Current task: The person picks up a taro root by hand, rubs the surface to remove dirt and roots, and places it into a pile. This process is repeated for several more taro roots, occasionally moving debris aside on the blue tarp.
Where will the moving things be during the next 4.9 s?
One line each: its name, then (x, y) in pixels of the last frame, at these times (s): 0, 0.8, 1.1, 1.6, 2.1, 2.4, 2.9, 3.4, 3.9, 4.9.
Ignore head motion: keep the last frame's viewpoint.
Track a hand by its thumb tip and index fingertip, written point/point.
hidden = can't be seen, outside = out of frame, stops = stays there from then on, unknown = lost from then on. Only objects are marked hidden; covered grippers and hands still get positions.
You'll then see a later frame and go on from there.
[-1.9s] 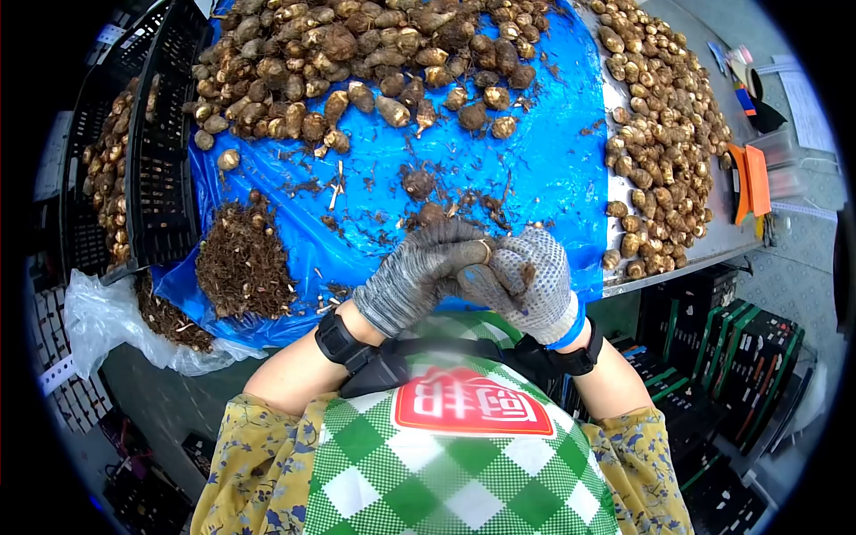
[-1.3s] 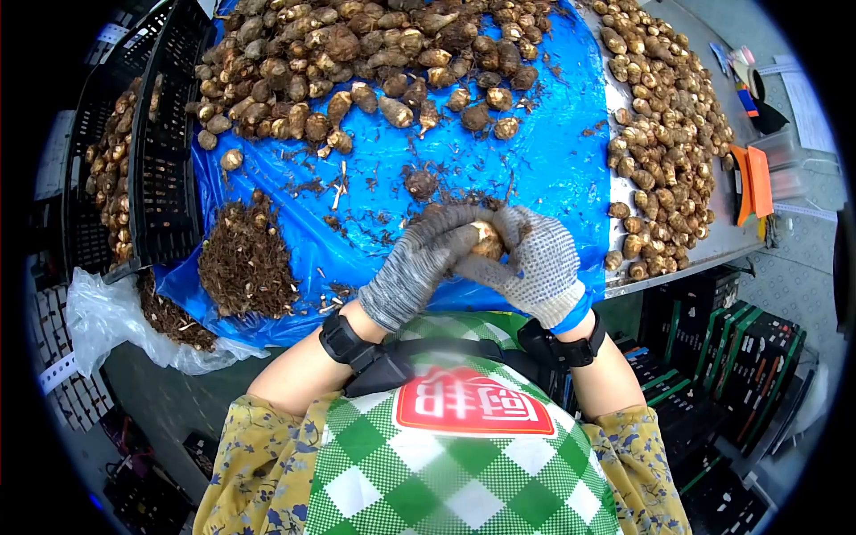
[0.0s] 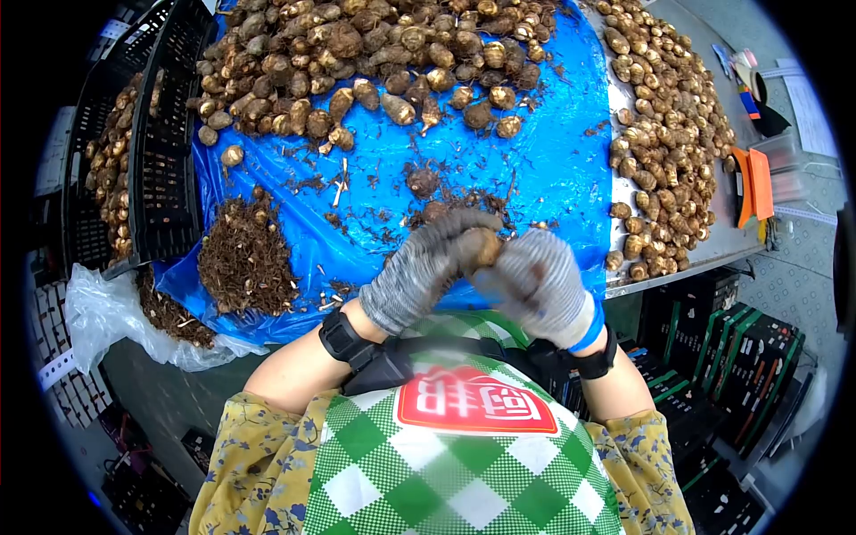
small brown taro root: (481, 247) (496, 254) (492, 265) (476, 238) (444, 221) (496, 243) (600, 211) hidden hidden hidden
round taro root with pale tip: (423, 181) (423, 181) (423, 181) (423, 181) (423, 181) (423, 181) (423, 181) (426, 175) (451, 241) (458, 261)
left hand: (479, 222)/(497, 225) (475, 244)/(505, 262) (492, 248)/(512, 276) (465, 207)/(503, 234) (416, 181)/(472, 206) (486, 229)/(491, 279) (420, 190)/(424, 205) (420, 193)/(439, 168) (455, 241)/(463, 230) (446, 218)/(466, 222)
right hand: (484, 283)/(506, 290) (478, 271)/(472, 236) (492, 232)/(478, 229) (465, 258)/(475, 239) (494, 237)/(501, 208) (481, 261)/(479, 210) (628, 199)/(599, 195) (530, 215)/(520, 224) (445, 271)/(457, 209) (501, 237)/(502, 236)

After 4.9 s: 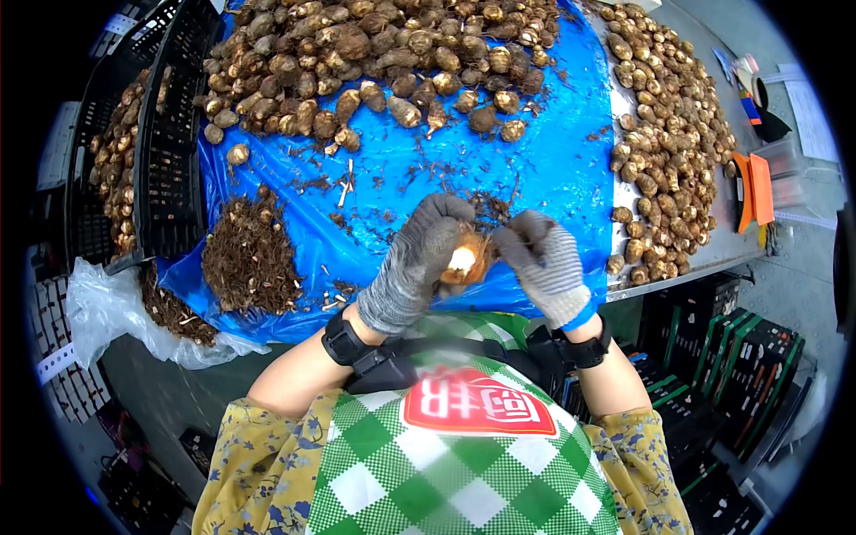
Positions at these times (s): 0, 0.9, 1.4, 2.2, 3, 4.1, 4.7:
round taro root with pale tip: (464, 261) (476, 244) (475, 249) (473, 259) (479, 246) (488, 262) (490, 259)
left hand: (454, 219)/(472, 223) (452, 195)/(492, 221) (468, 216)/(489, 225) (479, 236)/(490, 227) (459, 209)/(495, 228) (480, 214)/(515, 246) (486, 208)/(509, 245)
right hand: (505, 239)/(506, 238) (517, 226)/(510, 228) (481, 246)/(477, 267) (465, 268)/(471, 226) (513, 216)/(505, 201) (485, 273)/(475, 229) (506, 242)/(499, 214)

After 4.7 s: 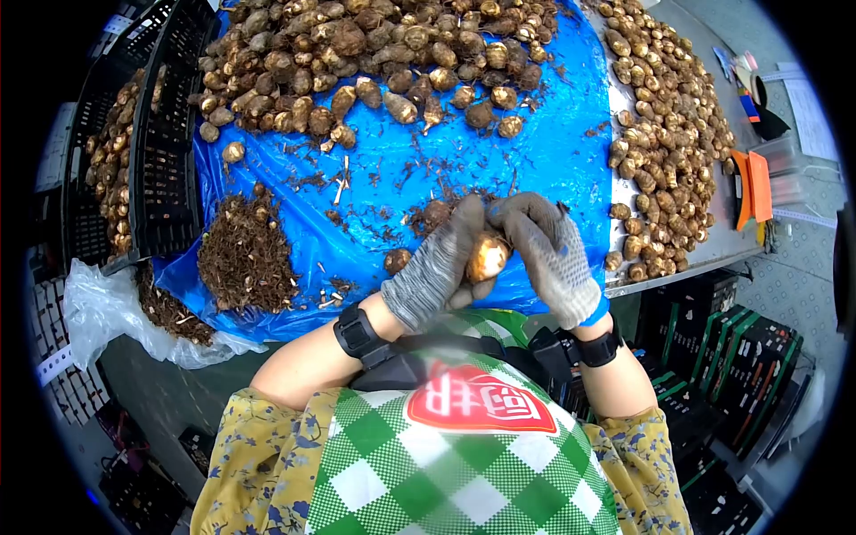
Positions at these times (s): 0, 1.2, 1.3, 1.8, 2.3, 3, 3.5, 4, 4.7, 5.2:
round taro root with pale tip: (487, 257) (479, 268) (480, 259) (471, 247) (470, 242) (468, 239) (468, 247) (468, 244) (463, 243) (464, 258)
left hand: (483, 205)/(506, 242) (487, 218)/(497, 256) (479, 206)/(498, 249) (465, 204)/(483, 232) (462, 199)/(488, 221) (445, 192)/(480, 220) (464, 201)/(480, 225) (452, 198)/(480, 227) (438, 186)/(478, 221) (474, 211)/(483, 243)
right hand: (503, 239)/(497, 210) (491, 264)/(512, 273) (510, 248)/(534, 266) (489, 255)/(496, 247) (511, 232)/(521, 239) (506, 242)/(513, 232) (501, 245)/(513, 251) (478, 265)/(498, 252) (511, 232)/(513, 233) (472, 264)/(488, 276)

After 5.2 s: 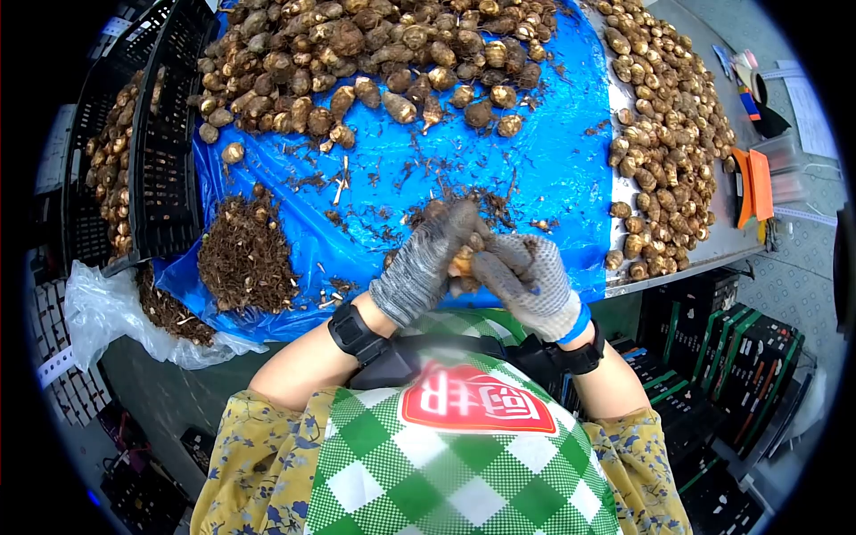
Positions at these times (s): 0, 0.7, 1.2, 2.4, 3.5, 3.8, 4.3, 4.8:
round taro root with pale tip: (463, 258) (463, 262) (486, 247) (473, 257) (498, 239) (485, 235) (444, 234) (314, 213)
left hand: (473, 210)/(483, 242) (456, 198)/(473, 233) (472, 208)/(487, 249) (455, 199)/(496, 262) (471, 212)/(483, 234) (500, 267)/(499, 210) (441, 202)/(455, 237) (265, 168)/(347, 221)
right hand: (470, 264)/(487, 275) (489, 246)/(495, 250) (467, 271)/(490, 232) (489, 227)/(484, 205) (495, 237)/(468, 229) (497, 229)/(469, 217) (528, 291)/(520, 246) (577, 268)/(567, 269)

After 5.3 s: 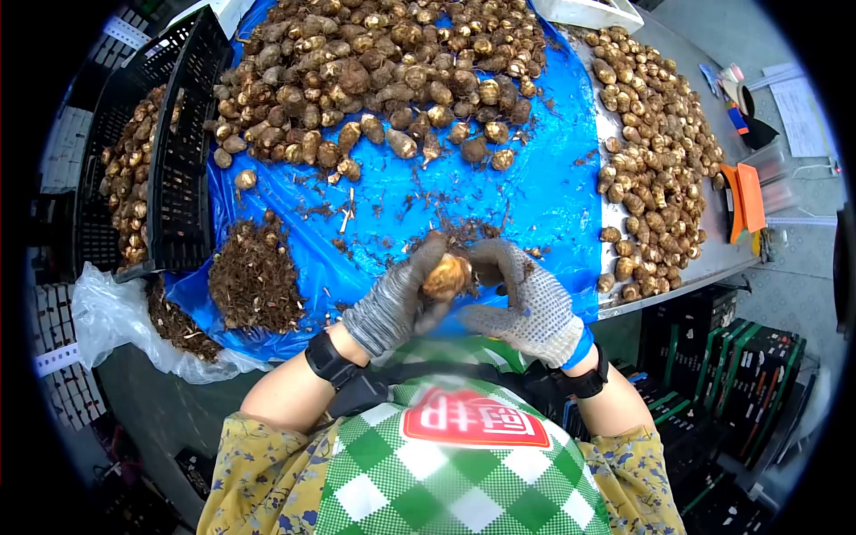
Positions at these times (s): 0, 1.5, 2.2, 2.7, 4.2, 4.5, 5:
round taro root with pale tip: (445, 276) (473, 270) hidden hidden hidden hidden hidden
dark muddy taro root: (397, 277) (397, 277) (397, 277) (409, 269) (438, 277) (445, 285) (466, 287)
left hand: (425, 233)/(461, 266) (465, 256)/(472, 284) (391, 276)/(389, 275) (420, 298)/(422, 261) (436, 242)/(469, 260) (454, 254)/(491, 273) (467, 244)/(493, 249)
right hand: (466, 304)/(475, 264) (468, 295)/(470, 248) (583, 236)/(563, 237) (469, 276)/(470, 275) (486, 260)/(483, 245) (451, 307)/(441, 267) (469, 274)/(460, 242)

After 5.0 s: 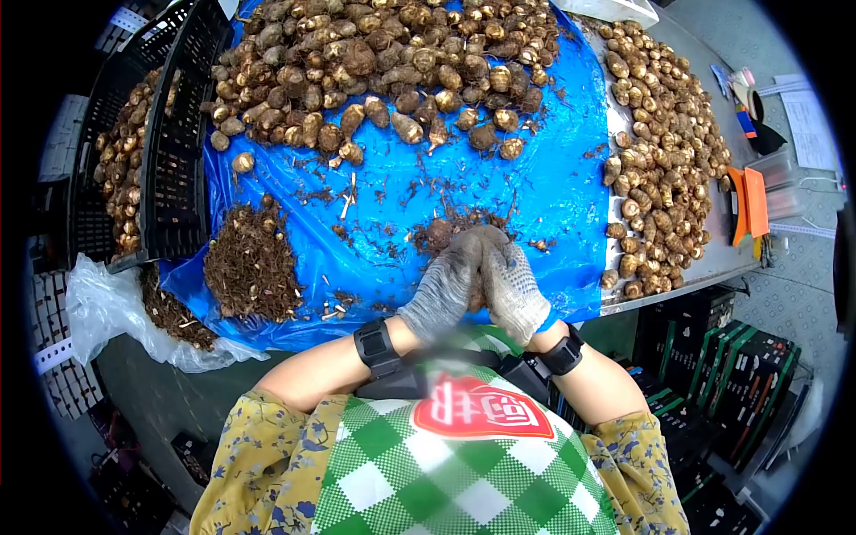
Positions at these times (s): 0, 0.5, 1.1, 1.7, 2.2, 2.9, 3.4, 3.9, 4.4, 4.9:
dark muddy taro root: (476, 286) (468, 275) (483, 294) (472, 266) (457, 260) (475, 273) (484, 268) (491, 295) (462, 261) (475, 269)
left hand: (477, 240)/(502, 244) (453, 240)/(497, 258) (496, 283)/(496, 250) (453, 226)/(482, 262) (435, 213)/(475, 244) (489, 262)/(489, 268) (496, 270)/(498, 269) (498, 309)/(499, 279) (436, 219)/(477, 237) (472, 250)/(489, 266)
right hand: (476, 268)/(468, 235) (478, 285)/(466, 233) (472, 295)/(475, 238) (467, 286)/(485, 267) (468, 304)/(477, 308) (456, 314)/(489, 311) (471, 305)/(507, 282) (481, 315)/(491, 289) (486, 301)/(498, 299) (469, 315)/(485, 303)

